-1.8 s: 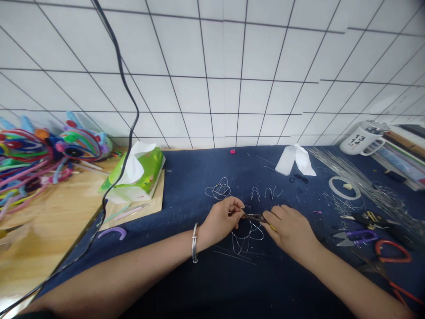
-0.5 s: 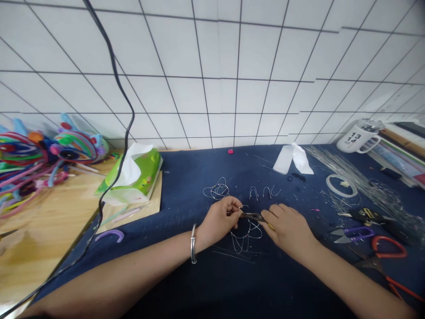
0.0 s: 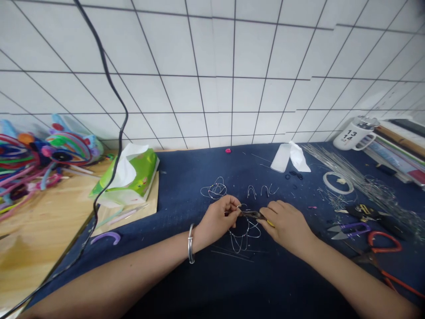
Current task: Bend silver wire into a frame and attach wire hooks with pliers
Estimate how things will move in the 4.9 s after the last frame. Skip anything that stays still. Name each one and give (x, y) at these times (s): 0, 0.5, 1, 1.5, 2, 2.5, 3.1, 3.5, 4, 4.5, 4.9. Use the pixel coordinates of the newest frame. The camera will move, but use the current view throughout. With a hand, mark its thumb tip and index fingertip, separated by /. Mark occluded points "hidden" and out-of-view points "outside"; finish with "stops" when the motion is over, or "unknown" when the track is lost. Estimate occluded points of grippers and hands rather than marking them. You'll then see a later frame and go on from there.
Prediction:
yellow-handled needle-nose pliers: (258, 215) (264, 211) (268, 206) (266, 209) (265, 209) (270, 212) (274, 215) (271, 218) stops
flower-shaped silver wire frame: (242, 230) (240, 226) (240, 224) (240, 225) (241, 227) (246, 228) (257, 234) (251, 233) stops
left hand: (239, 211)/(240, 208) (237, 207)/(237, 203) (237, 206)/(236, 201) (237, 207)/(237, 202) (238, 209)/(239, 204) (244, 213)/(245, 210) (256, 219)/(254, 214) (250, 215)/(248, 211) (251, 217)/(247, 214) (250, 220)/(249, 216) (247, 216)/(246, 213)
right hand: (263, 219)/(265, 217) (269, 214)/(269, 211) (271, 211)/(271, 208) (270, 215)/(269, 211) (268, 216)/(268, 211) (274, 219)/(274, 216) (278, 220)/(278, 218) (274, 223)/(278, 225) (273, 222)/(275, 223) (274, 225)/(277, 226) (275, 221)/(279, 223)

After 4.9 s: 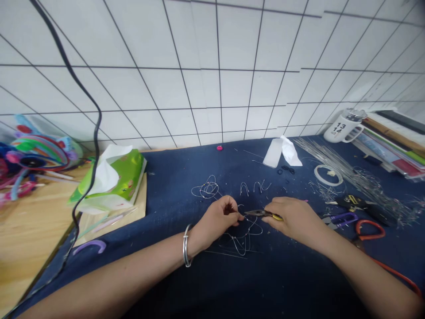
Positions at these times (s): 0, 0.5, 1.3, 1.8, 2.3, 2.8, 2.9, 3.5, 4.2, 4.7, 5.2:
left hand: (239, 214)/(238, 211) (239, 214)/(237, 209) (238, 213)/(236, 208) (239, 210)/(234, 208) (240, 210)/(234, 208) (239, 209)/(234, 206) (239, 209)/(234, 206) (241, 209)/(234, 207) stops

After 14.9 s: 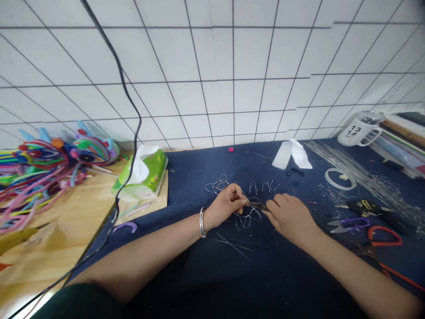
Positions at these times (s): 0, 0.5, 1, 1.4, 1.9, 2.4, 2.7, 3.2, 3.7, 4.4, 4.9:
flower-shaped silver wire frame: (246, 214) (246, 215) (246, 215) (242, 212) (237, 216) (236, 214) (233, 215) (234, 213) (236, 211) (242, 217) (247, 221)
left hand: (247, 200)/(242, 196) (246, 202)/(242, 197) (247, 200)/(243, 196) (245, 205)/(248, 189) (243, 200)/(246, 200) (240, 196)/(244, 197) (239, 195)/(241, 196) (239, 195)/(242, 195) (239, 194)/(243, 195) (243, 197)/(246, 200) (249, 214)/(251, 209)
right hand: (269, 211)/(273, 211) (268, 211)/(273, 212) (268, 211)/(273, 212) (268, 213)/(272, 212) (263, 209)/(268, 210) (259, 211)/(264, 211) (256, 212)/(262, 211) (259, 213)/(263, 211) (261, 214)/(264, 213) (263, 215)/(264, 217) (265, 210)/(266, 214)

